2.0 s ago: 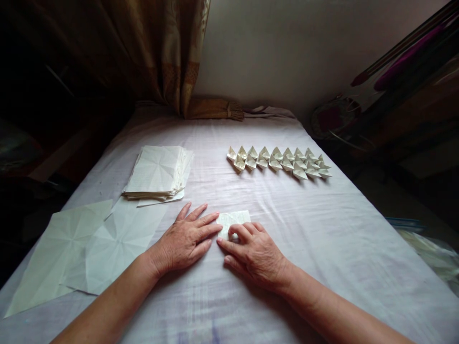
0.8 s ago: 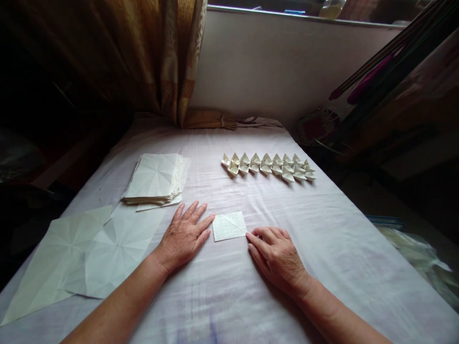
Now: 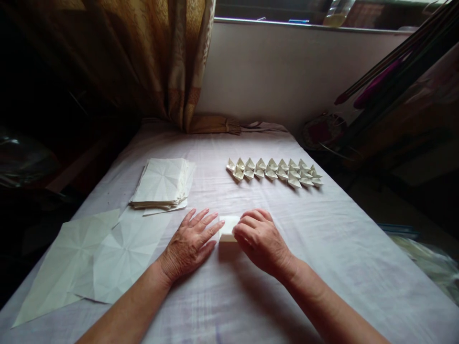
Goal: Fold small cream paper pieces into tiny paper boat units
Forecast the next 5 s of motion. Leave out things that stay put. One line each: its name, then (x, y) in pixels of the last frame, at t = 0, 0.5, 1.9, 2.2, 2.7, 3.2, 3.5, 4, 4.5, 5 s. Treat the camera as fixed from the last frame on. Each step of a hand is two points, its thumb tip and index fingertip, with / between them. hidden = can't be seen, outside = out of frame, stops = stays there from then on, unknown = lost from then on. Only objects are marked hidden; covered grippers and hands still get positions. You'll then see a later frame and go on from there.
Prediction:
left hand: (210, 239)/(224, 224) (220, 244)/(229, 238) (221, 251)/(231, 241) (220, 251)/(230, 241) (220, 251)/(231, 241) (221, 251)/(231, 241) (221, 251)/(231, 241) (224, 251)/(233, 242) stops
right hand: (237, 232)/(233, 235) (249, 240)/(239, 241) (245, 231)/(247, 239) stops

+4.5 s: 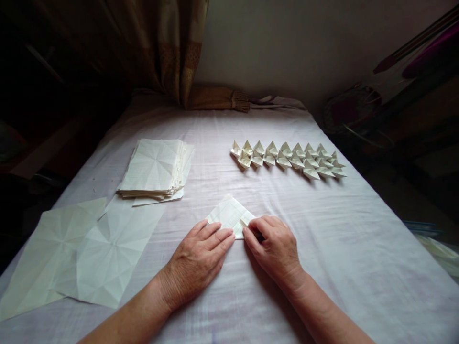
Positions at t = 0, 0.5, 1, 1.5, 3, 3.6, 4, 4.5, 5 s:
small folded cream paper: (231, 217) (231, 217) (231, 217) (232, 218) (232, 219) (234, 219) (233, 218) (233, 216) (242, 223)
left hand: (225, 252)/(238, 239) (224, 252)/(237, 239) (226, 252)/(238, 240) (228, 254)/(238, 241) (221, 255)/(231, 243) (203, 216)/(217, 212) (201, 216)/(223, 207) (199, 215)/(220, 200) (221, 230)/(231, 226)
right hand: (248, 226)/(252, 235) (247, 226)/(251, 235) (248, 227)/(249, 227) (253, 230)/(259, 224) (265, 259)/(253, 233) (259, 255)/(251, 240) (249, 238)/(248, 234) (251, 234)/(246, 239) (266, 226)/(259, 225)

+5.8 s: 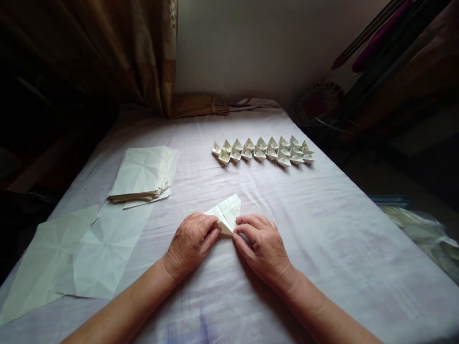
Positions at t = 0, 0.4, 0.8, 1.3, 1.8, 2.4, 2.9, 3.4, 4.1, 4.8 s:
left hand: (217, 230)/(218, 230) (219, 224)/(219, 214) (219, 225)/(219, 215) (219, 222)/(218, 215) (219, 224)/(220, 219) (220, 225)/(222, 218) (219, 225)/(223, 221) (221, 227)/(228, 221) (225, 227)/(229, 222) (227, 229)/(230, 221)
right hand: (237, 234)/(235, 236) (238, 232)/(235, 232) (246, 235)/(235, 229) (243, 240)/(232, 232) (242, 239)/(232, 231) (243, 236)/(231, 223) (242, 235)/(230, 223) (241, 235)/(230, 222) (245, 241)/(232, 234) (244, 241)/(232, 234)

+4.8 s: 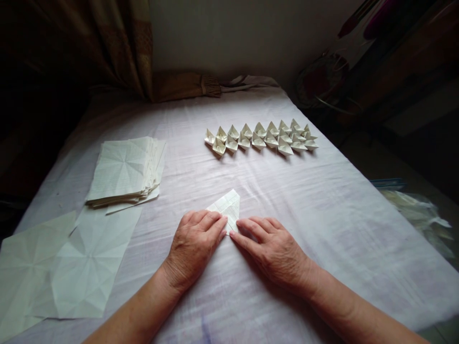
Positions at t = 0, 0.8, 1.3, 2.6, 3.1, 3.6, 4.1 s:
left hand: (225, 229)/(228, 220) (219, 229)/(225, 222) (200, 253)/(209, 230) (209, 240)/(212, 233) (217, 234)/(217, 225) (228, 236)/(212, 230) (209, 225)/(213, 225)
right hand: (245, 242)/(232, 234) (243, 241)/(230, 234) (244, 243)/(232, 236) (247, 232)/(231, 222) (229, 232)/(219, 223) (235, 233)/(222, 220) (232, 224)/(223, 220)

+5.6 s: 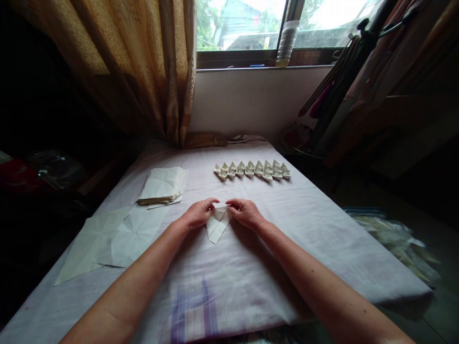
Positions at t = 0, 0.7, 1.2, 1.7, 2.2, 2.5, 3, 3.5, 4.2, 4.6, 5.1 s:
small folded cream paper: (217, 224) (213, 228) (218, 222) (211, 205) (209, 211) (210, 212) (210, 212) (211, 212) (209, 210) (210, 209) (208, 212)
left hand: (210, 211)/(219, 204) (204, 222)/(213, 204) (204, 208)/(205, 192) (202, 210)/(205, 206) (200, 219)/(202, 223) (200, 213)/(199, 206) (214, 230)/(214, 212) (208, 237)/(212, 216) (203, 216)/(210, 219) (203, 214)/(209, 219) (201, 203)/(200, 203)
right hand: (230, 207)/(224, 205) (222, 215)/(217, 214) (217, 199)/(214, 197) (215, 216)/(217, 218) (215, 219)/(213, 214) (221, 209)/(218, 200) (217, 209)/(213, 202) (219, 224)/(213, 215) (223, 219)/(216, 218) (220, 215)/(215, 213) (219, 207)/(216, 210)

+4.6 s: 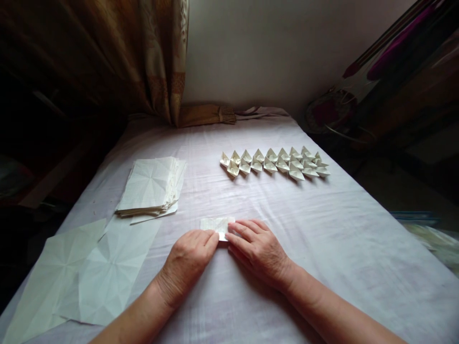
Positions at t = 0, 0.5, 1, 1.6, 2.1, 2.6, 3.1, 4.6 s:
small folded cream paper: (217, 230) (215, 239) (216, 249) (219, 238) (214, 232) (215, 231) (216, 231) (220, 231)
left hand: (208, 241)/(217, 244) (204, 225)/(202, 219) (210, 228)/(216, 217) (215, 254)/(220, 250) (208, 238)/(208, 223) (214, 248)/(222, 235) (216, 248)/(223, 233) (221, 256)/(224, 233)
right hand: (233, 243)/(225, 238) (231, 232)/(227, 235) (230, 241)/(217, 243) (234, 242)/(223, 239) (227, 231)/(228, 237) (228, 228)/(229, 235) (228, 229)/(231, 237) (240, 235)/(234, 236)

